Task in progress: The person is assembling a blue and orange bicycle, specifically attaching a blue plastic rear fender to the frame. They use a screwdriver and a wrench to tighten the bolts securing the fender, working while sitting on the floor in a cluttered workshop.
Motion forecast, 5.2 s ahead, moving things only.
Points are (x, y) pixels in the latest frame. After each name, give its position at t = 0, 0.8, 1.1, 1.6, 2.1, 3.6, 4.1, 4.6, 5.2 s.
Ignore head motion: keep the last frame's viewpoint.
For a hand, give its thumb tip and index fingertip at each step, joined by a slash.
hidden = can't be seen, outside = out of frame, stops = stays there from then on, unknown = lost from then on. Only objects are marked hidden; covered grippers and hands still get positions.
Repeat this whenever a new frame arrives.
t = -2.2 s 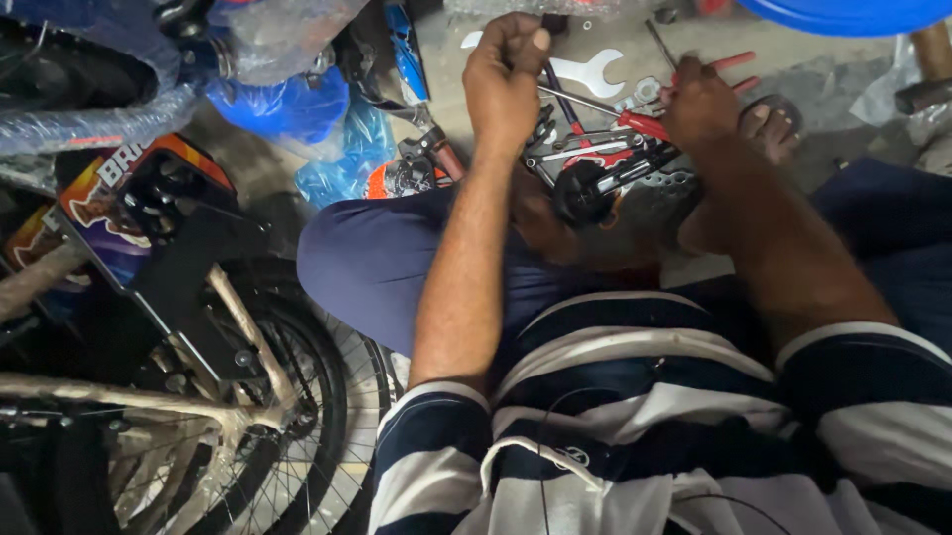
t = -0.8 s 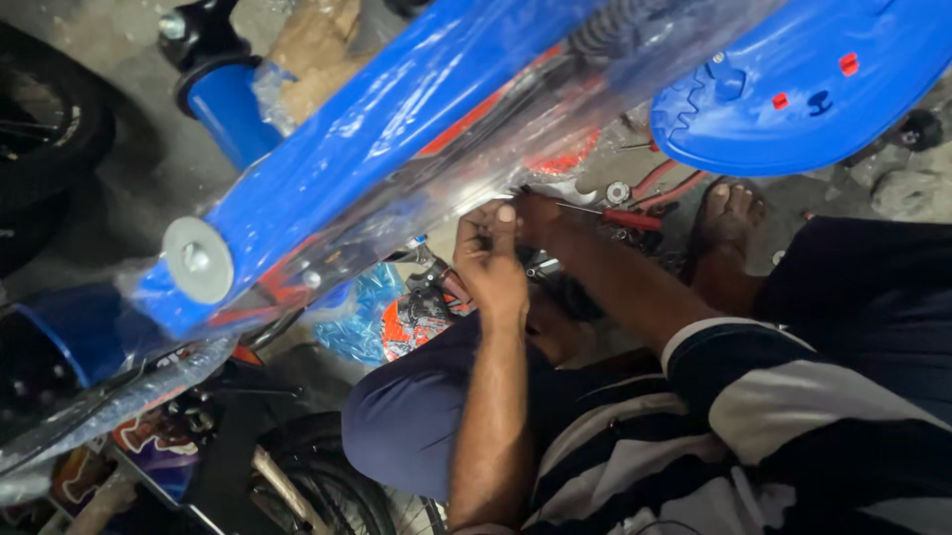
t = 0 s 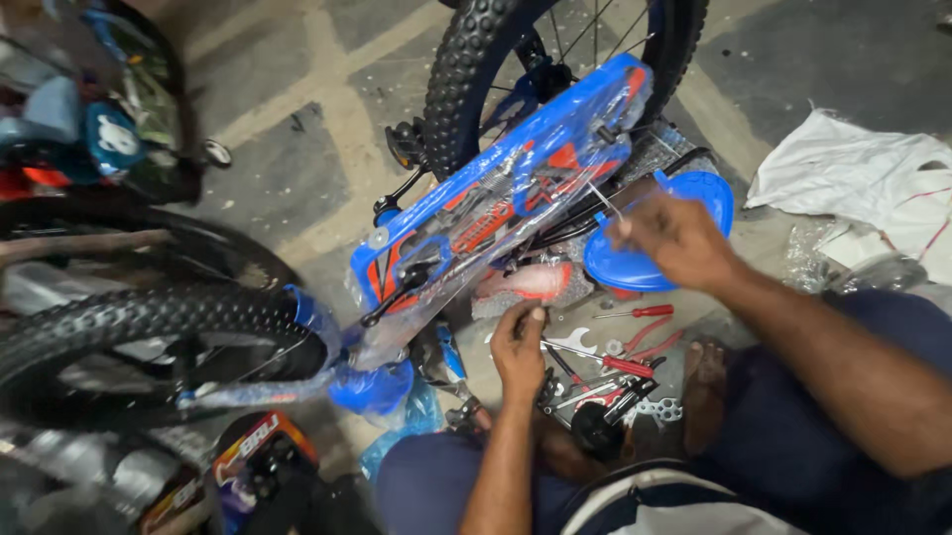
blue and orange plastic chain guard: (503, 186) (498, 174) (491, 168) (490, 175) (495, 180) (499, 169) stops
thin metal screwdriver shaft: (607, 204) (638, 138) (630, 152) (618, 154) (638, 167) hidden hidden (613, 145) (612, 144)
left hand: (540, 313)/(538, 305) (592, 94)/(578, 44) (589, 106)/(562, 58) (586, 114)/(552, 76) (580, 108)/(552, 67) (585, 103)/(564, 83) (588, 99)/(566, 79) (584, 98)/(557, 82) (582, 91)/(554, 72)
right hand: (621, 229)/(615, 224) (640, 156)/(643, 124) (651, 161)/(640, 135) (633, 168)/(622, 153) (620, 158)/(627, 153) (592, 136)/(596, 129) (593, 133)/(597, 134) (598, 134)/(607, 135) (599, 131)/(624, 154)

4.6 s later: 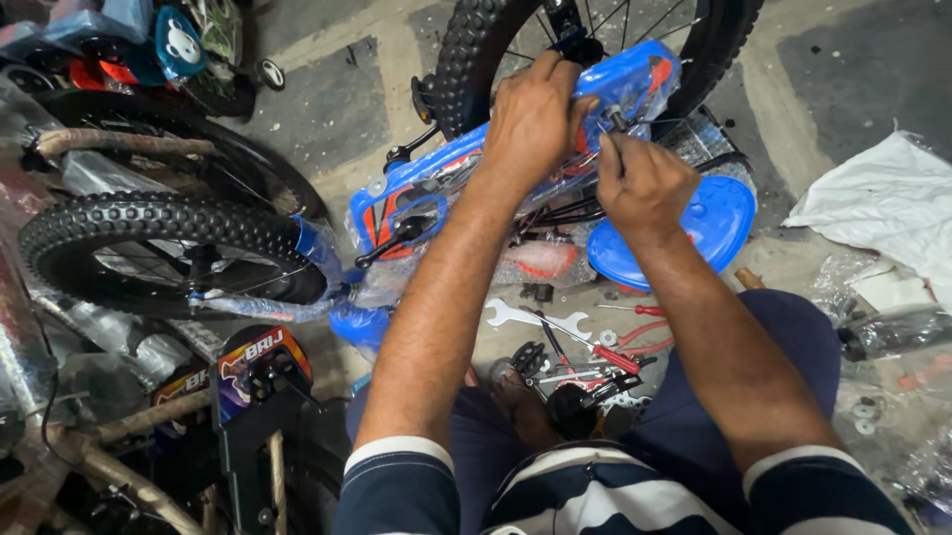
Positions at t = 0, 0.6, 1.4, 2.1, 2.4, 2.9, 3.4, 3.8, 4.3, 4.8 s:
left hand: (595, 100)/(572, 80) (593, 93)/(570, 70) (591, 93)/(569, 67) (593, 93)/(571, 66) (591, 96)/(571, 68) (591, 96)/(571, 68) (589, 99)/(569, 69) (591, 95)/(569, 64) (566, 199)/(572, 186) (582, 211)/(580, 202)
right hand: (602, 137)/(611, 139) (604, 134)/(623, 160) (598, 142)/(603, 139) (596, 132)/(600, 134) (596, 137)/(601, 130) (592, 135)/(596, 136) (592, 136)/(600, 144) (603, 146)/(610, 151) (584, 330)/(586, 323) (597, 206)/(596, 186)

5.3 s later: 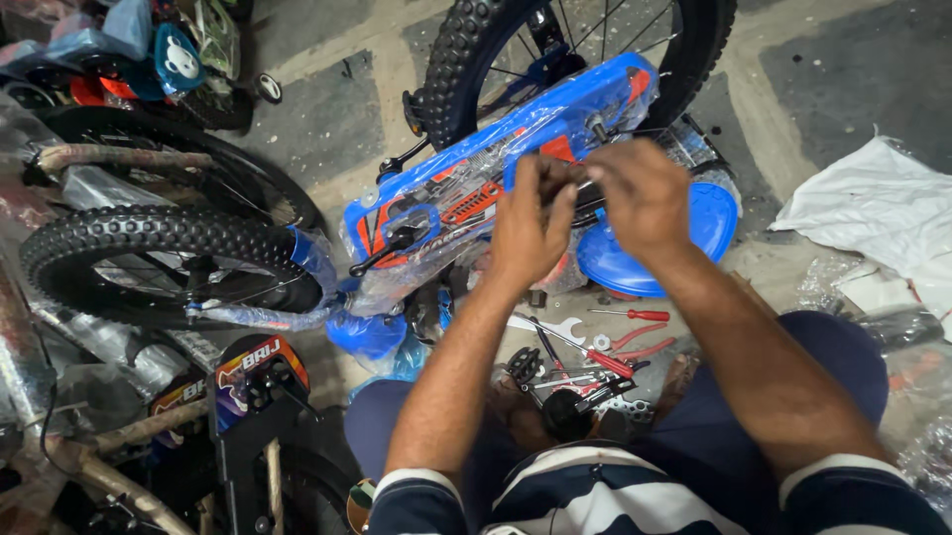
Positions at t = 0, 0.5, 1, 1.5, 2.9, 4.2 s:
blue and orange plastic chain guard: (498, 163) (494, 169) (448, 186) (468, 179) stops
left hand: (568, 184)/(556, 170) (580, 124)/(570, 71) (559, 165)/(543, 144) (573, 253)/(572, 241) (556, 276)/(554, 268) (557, 232)/(553, 211)
right hand: (599, 168)/(594, 156) (607, 153)/(601, 142) (698, 142)/(707, 147) (596, 239)/(597, 230) (590, 239)/(597, 238) (588, 208)/(584, 195)

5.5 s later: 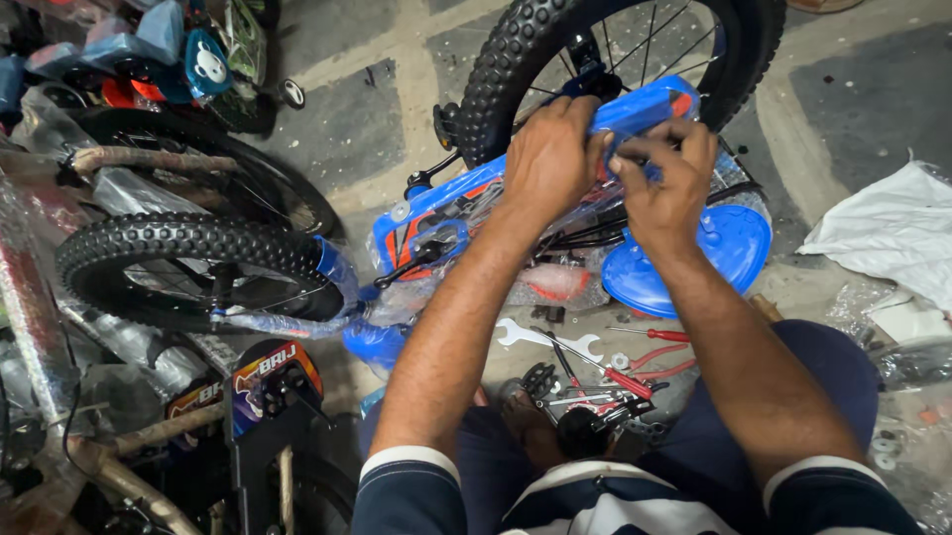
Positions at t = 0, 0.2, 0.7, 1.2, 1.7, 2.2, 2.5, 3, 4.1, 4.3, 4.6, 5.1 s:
blue and orange plastic chain guard: (528, 186) (529, 185) (528, 184) (544, 173) (543, 176) (540, 181) (537, 185) (537, 187) (524, 182) stops
left hand: (606, 136)/(594, 106) (606, 136)/(594, 107) (607, 142)/(591, 99) (454, 241)/(361, 247) (453, 237)/(377, 242) (447, 245)/(380, 249) (447, 246)/(380, 251) (467, 233)/(385, 235) (601, 139)/(587, 115) (596, 135)/(581, 112) stops
right hand: (613, 161)/(632, 142) (612, 160)/(703, 106) (609, 160)/(688, 99) (643, 156)/(723, 88) (633, 157)/(719, 92) (613, 156)/(685, 100) (610, 156)/(673, 108) (609, 159)/(665, 117) (607, 160)/(669, 109) stops

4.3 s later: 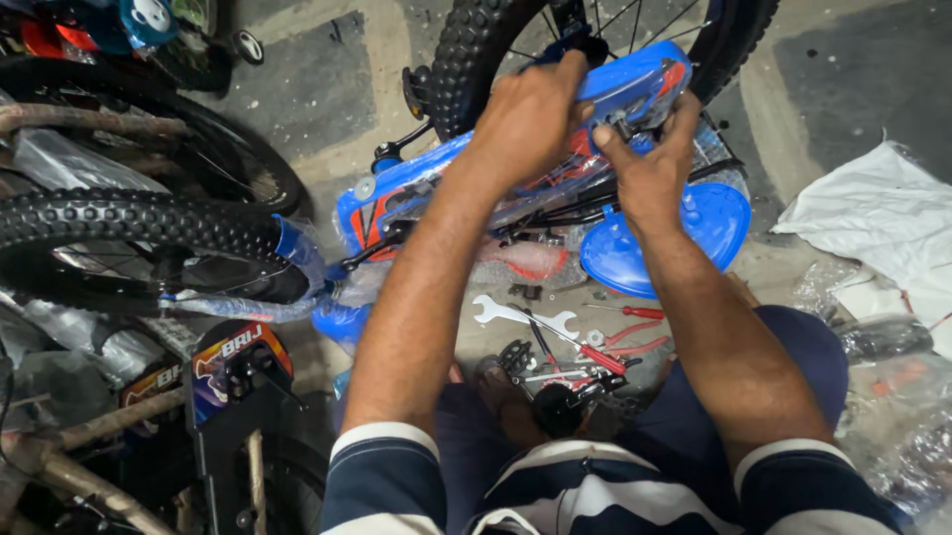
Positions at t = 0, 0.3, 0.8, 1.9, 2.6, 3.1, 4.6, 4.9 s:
blue and orange plastic chain guard: (512, 153) (513, 157) (513, 155) (512, 150) (510, 151) (505, 160) (487, 164) (487, 161)
left hand: (586, 105)/(571, 79) (583, 107)/(571, 76) (583, 108)/(571, 75) (604, 123)/(576, 78) (597, 134)/(582, 60) (587, 110)/(571, 78) (578, 101)/(554, 87) (579, 103)/(555, 87)
right hand: (596, 132)/(660, 80) (594, 130)/(656, 84) (594, 129)/(658, 79) (603, 125)/(672, 67) (601, 127)/(684, 70) (596, 127)/(638, 113) (590, 135)/(590, 123) (581, 142)/(586, 127)

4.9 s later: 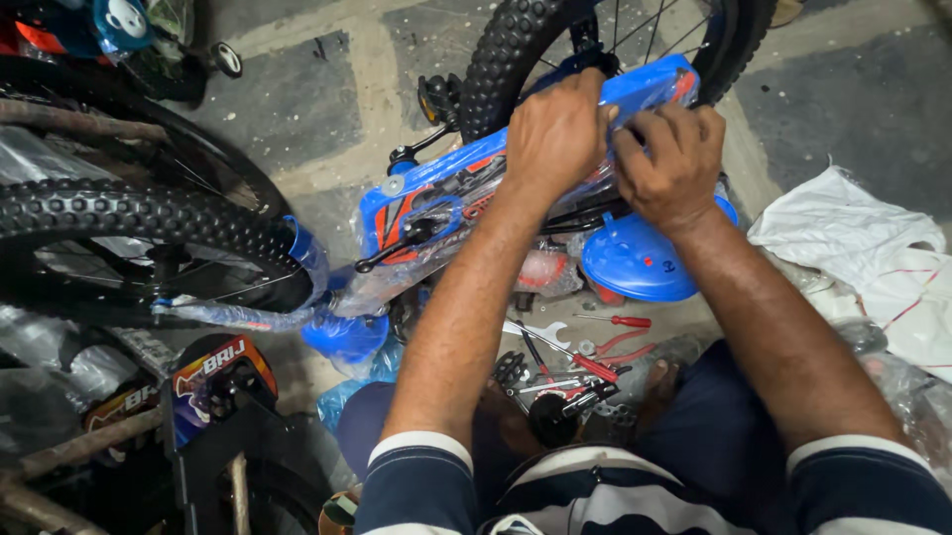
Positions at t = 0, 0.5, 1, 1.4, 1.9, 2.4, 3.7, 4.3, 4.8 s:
blue and orange plastic chain guard: (521, 163) (521, 160) (523, 159) (524, 163) (523, 161) (524, 160) (526, 157) (542, 165) (514, 170)
left hand: (614, 110)/(590, 94) (609, 107)/(587, 94) (611, 109)/(590, 92) (611, 108)/(591, 91) (612, 108)/(591, 92) (616, 111)/(592, 90) (618, 132)/(599, 81) (613, 136)/(603, 105) unknown
right hand: (614, 146)/(621, 131) (619, 143)/(621, 127) (617, 135)/(623, 127) (621, 143)/(626, 127) (622, 141)/(628, 125) (621, 142)/(639, 122) (609, 139)/(677, 101) (594, 217)/(626, 190) (591, 354)/(593, 343)

